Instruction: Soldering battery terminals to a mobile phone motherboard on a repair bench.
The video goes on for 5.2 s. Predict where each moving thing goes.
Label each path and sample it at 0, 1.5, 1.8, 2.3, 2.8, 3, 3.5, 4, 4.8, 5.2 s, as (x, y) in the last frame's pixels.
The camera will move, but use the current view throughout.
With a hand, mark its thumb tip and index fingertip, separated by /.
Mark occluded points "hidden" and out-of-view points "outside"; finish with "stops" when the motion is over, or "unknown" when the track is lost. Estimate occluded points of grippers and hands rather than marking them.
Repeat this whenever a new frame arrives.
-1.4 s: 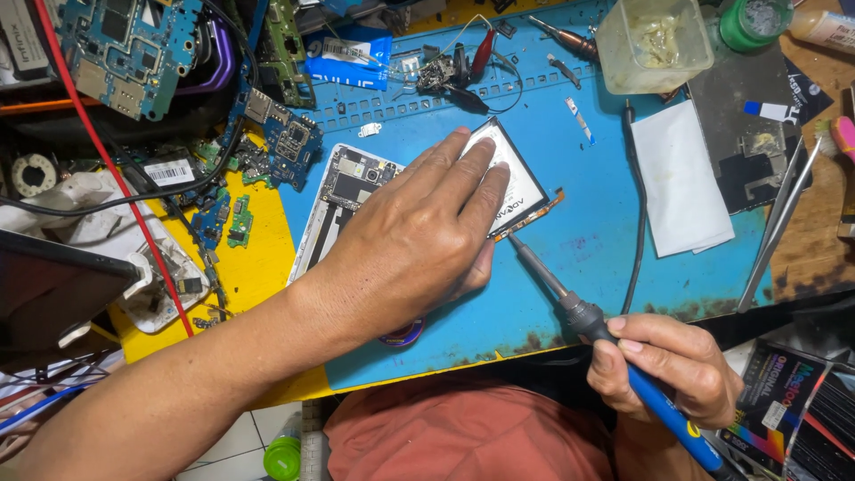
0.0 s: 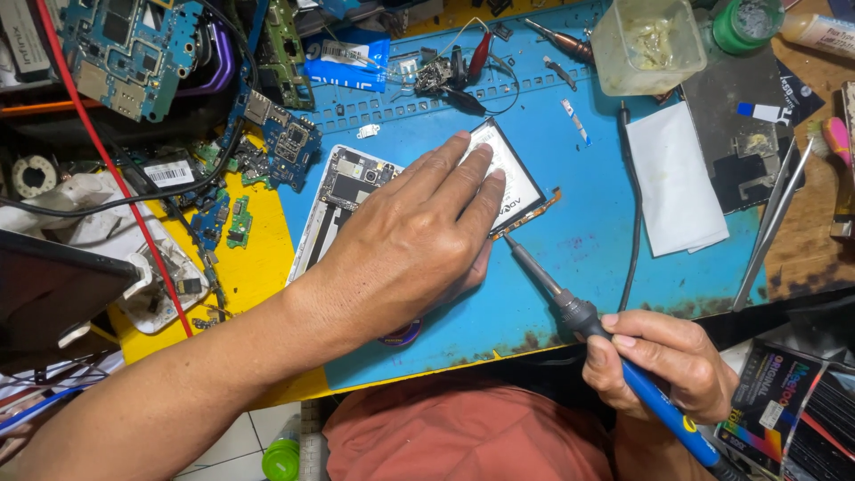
blue-handled soldering iron: (589, 327) (595, 332) (617, 330) (619, 327) (695, 314) (744, 300) (806, 249) (683, 234) (711, 258) (734, 259)
Advan phone battery with flex connector: (502, 184) (502, 185) (506, 177) (505, 170) (502, 151) (497, 141) (523, 194) (526, 273) (538, 298) (533, 304)
left hand: (477, 230)/(497, 172) (479, 236)/(495, 174) (489, 228)/(500, 179) (490, 215)/(502, 179) (492, 193)/(499, 163) (480, 179)/(493, 149) (504, 218)/(529, 185) (527, 278)/(504, 278) (553, 310)/(530, 307) (564, 301)/(530, 299)
right hand: (596, 338)/(637, 344) (603, 348)/(635, 352) (631, 352)/(670, 355) (629, 353)/(670, 355) (694, 362)/(734, 372) (679, 363)/(722, 358) (642, 266)/(664, 268) (552, 271)/(566, 258) (586, 284)/(593, 287) (604, 274)/(607, 283)

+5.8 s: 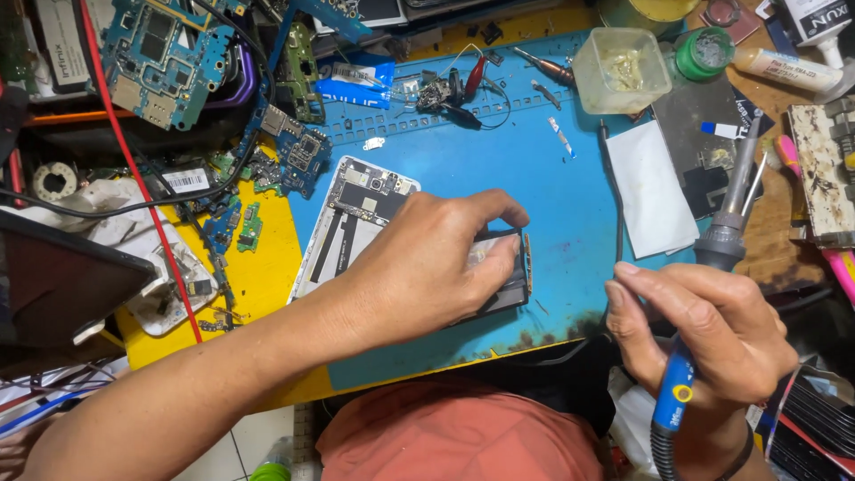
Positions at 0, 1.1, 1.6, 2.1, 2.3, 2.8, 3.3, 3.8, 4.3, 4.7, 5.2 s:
blue-handled soldering iron: (717, 254) (716, 277) (709, 313) (749, 310) (712, 309) (636, 299) (626, 291) (636, 298) (677, 303) stops
Advan phone battery with flex connector: (492, 273) (478, 267) (478, 258) (506, 188) (485, 197) (485, 195) (483, 196) (484, 192) (506, 208) (501, 225) (509, 223)
left hand: (512, 244)/(522, 228) (487, 237)/(495, 231) (484, 234)/(496, 221) (514, 202)/(513, 201) (502, 204)/(494, 223) (469, 236)/(488, 234) (479, 252)/(511, 233) (502, 256)/(514, 207) (515, 229)/(505, 177) (523, 233)/(516, 223) (517, 228)/(507, 229)
right hand: (615, 277)/(630, 265) (652, 312)/(669, 303) (778, 430)/(767, 336) (755, 350)/(786, 336) (690, 323)/(745, 338) (645, 335)/(676, 327) (625, 323)/(655, 319) (640, 331)/(669, 325) (688, 345)/(716, 338) (687, 351)/(721, 342) (688, 351)/(720, 346)

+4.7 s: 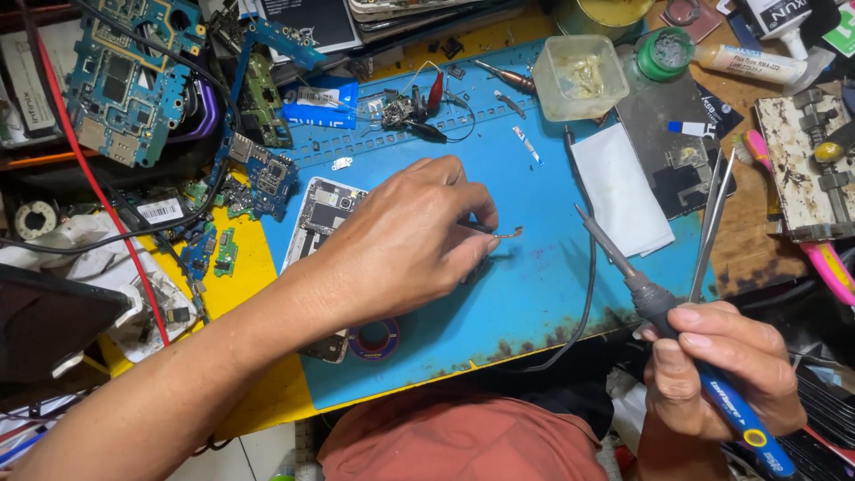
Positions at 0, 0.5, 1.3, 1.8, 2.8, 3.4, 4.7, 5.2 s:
blue-handled soldering iron: (656, 306) (655, 308) (614, 326) (570, 336) (563, 341) (562, 341) (559, 335) (557, 332)
Advan phone battery with flex connector: (470, 234) (481, 231) (467, 228) (461, 231) (456, 221) stops
left hand: (491, 241)/(486, 231) (487, 236)/(480, 237) (469, 271)/(482, 224) (462, 282)/(483, 223) (450, 272)/(483, 226) (452, 275)/(483, 224) outside unknown
right hand: (666, 349)/(698, 340) (666, 350)/(697, 344) (635, 357)/(659, 348) (585, 359)/(609, 351) (579, 357)/(597, 357) (579, 361)/(597, 353) (572, 352)/(594, 349) (572, 355)/(594, 346)

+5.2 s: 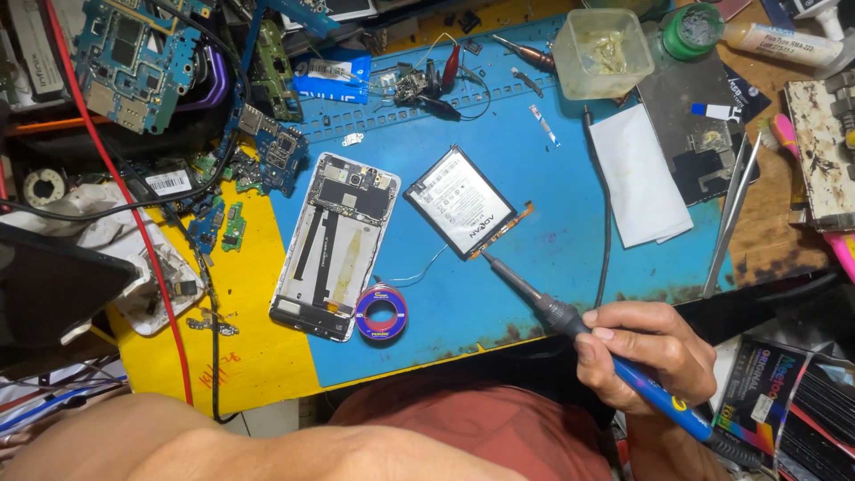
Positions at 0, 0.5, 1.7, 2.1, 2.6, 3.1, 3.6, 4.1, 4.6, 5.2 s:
blue-handled soldering iron: (566, 322) (567, 323) (566, 327) (568, 326) (572, 331) (584, 340) (584, 337) (581, 337) (581, 337) (590, 324)
purple spool of solder wire: (381, 314) (381, 314) (346, 322) hidden hidden hidden hidden hidden hidden hidden
right hand: (581, 346)/(605, 336) (580, 343)/(604, 336) (579, 344)/(601, 341) (582, 343)/(606, 339) (592, 346)/(612, 344) (597, 348)/(614, 352) (598, 348)/(614, 350) (592, 347)/(610, 348) (596, 349)/(611, 348) (615, 339)/(635, 337)

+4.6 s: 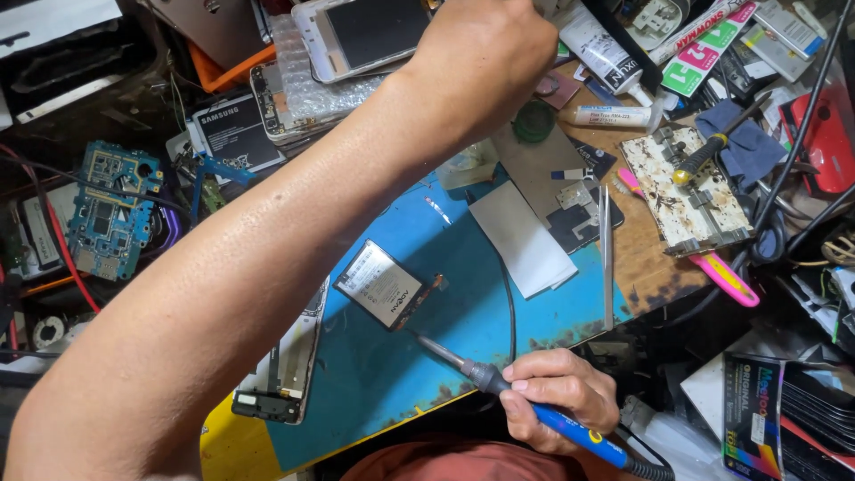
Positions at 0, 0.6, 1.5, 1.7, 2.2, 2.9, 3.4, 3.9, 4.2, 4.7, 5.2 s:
blue-handled soldering iron: (490, 381) (506, 368) (497, 375) stops
left hand: (521, 52)/(509, 61) (358, 292)/(341, 319) (359, 336)/(350, 363) stops
right hand: (505, 390)/(517, 387) (527, 378)/(544, 373) (520, 385)/(536, 378) (521, 384)/(538, 378) (515, 383)/(535, 382) stops

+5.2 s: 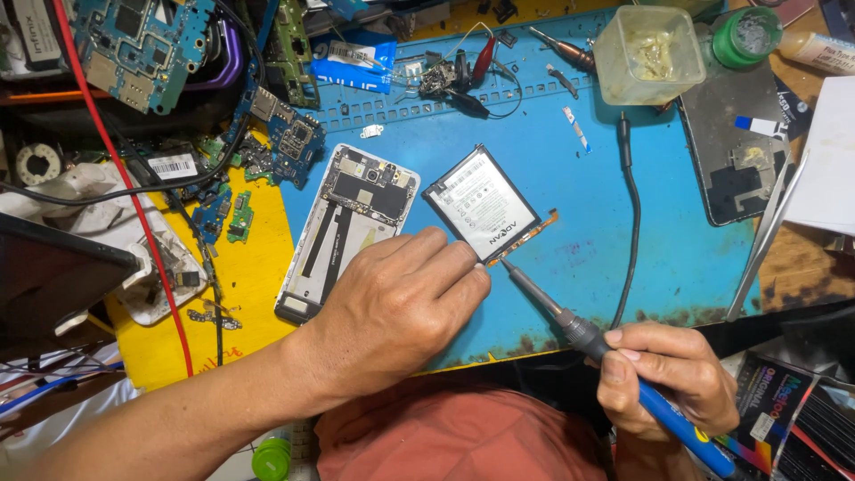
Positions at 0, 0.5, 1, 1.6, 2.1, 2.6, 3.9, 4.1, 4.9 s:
blue-handled soldering iron: (588, 339) (587, 339) (625, 339) (648, 271) (643, 273) (649, 267) (647, 262) (653, 270) (662, 260)
purple spool of solder wire: hidden hidden hidden (510, 324) (587, 314) (598, 310) (595, 304) (598, 309) (599, 301)
left hand: (467, 260)/(454, 297) (474, 263)/(456, 298) (481, 263)/(465, 288) (593, 361)/(597, 314) (696, 333)/(696, 308) (706, 325)/(702, 294) (699, 317)/(689, 286) (700, 324)/(688, 295) (707, 316)/(686, 301)
right hand: (612, 354)/(634, 359) (615, 352)/(635, 360) (655, 361)/(681, 366) (660, 332)/(732, 327) (661, 371)/(754, 312) (739, 406)/(764, 395) (713, 348)/(718, 341) (711, 343)/(717, 347) (703, 354)/(708, 348)

